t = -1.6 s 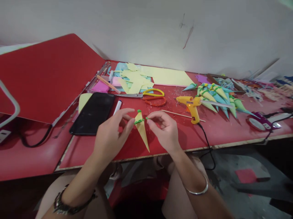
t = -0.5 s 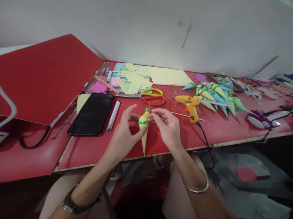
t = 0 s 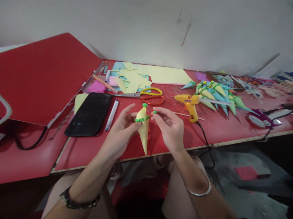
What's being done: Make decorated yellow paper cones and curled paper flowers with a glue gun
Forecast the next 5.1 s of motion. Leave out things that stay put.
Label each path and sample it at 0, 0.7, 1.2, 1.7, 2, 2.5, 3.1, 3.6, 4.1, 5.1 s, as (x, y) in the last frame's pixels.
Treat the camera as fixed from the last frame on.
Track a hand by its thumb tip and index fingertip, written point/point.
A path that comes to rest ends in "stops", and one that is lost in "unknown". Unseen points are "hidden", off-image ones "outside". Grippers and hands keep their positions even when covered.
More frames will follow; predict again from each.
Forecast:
yellow paper cone with green trim: (143, 126) (146, 124) (146, 121) (144, 123) (146, 126) (145, 135) (148, 135) (146, 134) (136, 140) (144, 136)
left hand: (142, 122)/(136, 105) (145, 122)/(138, 102) (147, 125)/(139, 100) (146, 133)/(148, 110) (146, 131)/(151, 130) (138, 133)/(144, 133) (143, 134)/(149, 134) (141, 133)/(144, 135) (141, 130)/(144, 129) (142, 134)/(144, 134)
right hand: (155, 115)/(154, 110) (151, 120)/(146, 117) (149, 122)/(151, 109) (147, 131)/(147, 111) (138, 145)/(144, 107) (134, 140)/(135, 122) (134, 134)/(135, 132) (134, 135)/(135, 128) (125, 153)/(125, 131) (131, 142)/(133, 134)

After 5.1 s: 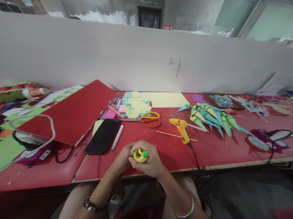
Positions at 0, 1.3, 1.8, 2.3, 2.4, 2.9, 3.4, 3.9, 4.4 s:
yellow paper cone with green trim: (140, 156) (142, 154) (143, 152) (143, 154) (143, 155) (142, 156) (142, 154) (139, 152) (136, 144)
right hand: (129, 161)/(131, 155) (129, 162)/(131, 147) (133, 156)/(133, 148) (134, 156)/(136, 155) (134, 156)/(136, 156) (131, 159)/(134, 157) (129, 163)/(134, 145) (129, 162)/(132, 144) (131, 155)/(136, 135)

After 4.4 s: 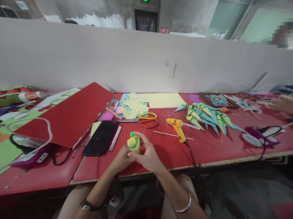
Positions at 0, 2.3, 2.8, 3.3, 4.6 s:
yellow paper cone with green trim: (134, 144) (224, 103) (212, 107) (214, 110) (214, 110)
right hand: (128, 155)/(133, 136) (217, 110)/(218, 111) (214, 113)/(217, 110) (211, 95)/(209, 97) (145, 107)/(146, 105)

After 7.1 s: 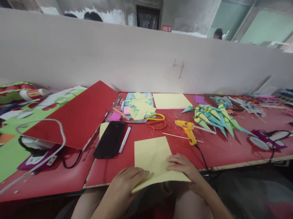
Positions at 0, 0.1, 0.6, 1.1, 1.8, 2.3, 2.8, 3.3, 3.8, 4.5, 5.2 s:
yellow paper sheet: (156, 161) (153, 157) (153, 154) (154, 155) (154, 157) (153, 157) (153, 157) (153, 155) (152, 154) (154, 152) (155, 153)
left hand: (140, 184)/(150, 175) (142, 178)/(144, 169) (143, 162)/(137, 150) (141, 162)/(142, 158) (137, 163)/(142, 158) (137, 163)/(141, 156) (136, 162)/(141, 157) (139, 163)/(144, 158) (139, 170)/(147, 155) (138, 171)/(145, 154) (134, 170)/(144, 153)
right hand: (172, 175)/(165, 172) (173, 166)/(168, 170) (167, 150)/(169, 156) (166, 149)/(170, 157) (171, 151)/(166, 148) (171, 150)/(167, 147) (171, 150)/(167, 146) (170, 150)/(167, 146) (170, 148)/(167, 145) (150, 178)/(143, 171) (184, 169)/(178, 161)

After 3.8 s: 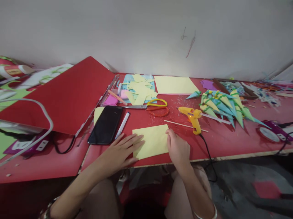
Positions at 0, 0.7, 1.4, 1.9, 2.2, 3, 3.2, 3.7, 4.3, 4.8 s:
yellow paper sheet: (151, 141) (153, 140) (153, 140) (153, 148) (158, 163) (144, 143) (150, 148) (154, 166) (163, 155) (156, 156)
left hand: (136, 157)/(145, 142) (135, 158)/(143, 141) (131, 156)/(142, 141) (144, 163)/(148, 160) (163, 158)/(152, 162) (126, 148)/(130, 138) (139, 143)/(140, 137) (151, 141)/(149, 146) (142, 145)/(136, 146) (150, 145)/(148, 138)
right hand: (170, 136)/(167, 133) (148, 165)/(140, 159) (184, 157)/(177, 149) (171, 165)/(163, 155) (167, 154)/(162, 156) (185, 125)/(180, 121) (170, 139)/(165, 138) (163, 147)/(169, 151) (177, 139)/(178, 143) (165, 139)/(163, 144)

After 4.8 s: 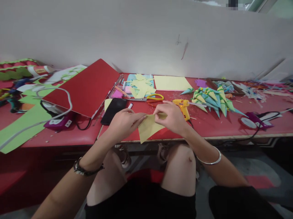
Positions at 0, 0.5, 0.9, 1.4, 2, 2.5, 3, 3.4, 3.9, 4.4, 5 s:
yellow paper sheet: (150, 127) (147, 122) (149, 128) (154, 130) (146, 122) (148, 132) (148, 136) (145, 130) (144, 143) (146, 142) (145, 133)
left hand: (145, 117)/(145, 117) (135, 115)/(136, 118) (141, 117)/(144, 118) (127, 115)/(129, 121) (140, 125)/(144, 125) (154, 139)/(150, 138) (150, 142)/(150, 132) (132, 127)/(136, 126) (135, 116)/(142, 112) (139, 116)/(133, 128) (135, 112)/(131, 126)
right hand: (156, 115)/(155, 118) (172, 109)/(169, 103) (151, 120)/(155, 122) (162, 118)/(164, 124) (159, 118)/(158, 118) (139, 149)/(152, 135) (145, 141)/(149, 140) (159, 121)/(156, 126) (155, 130)/(150, 135) (162, 121)/(160, 129) (163, 123)/(162, 132)

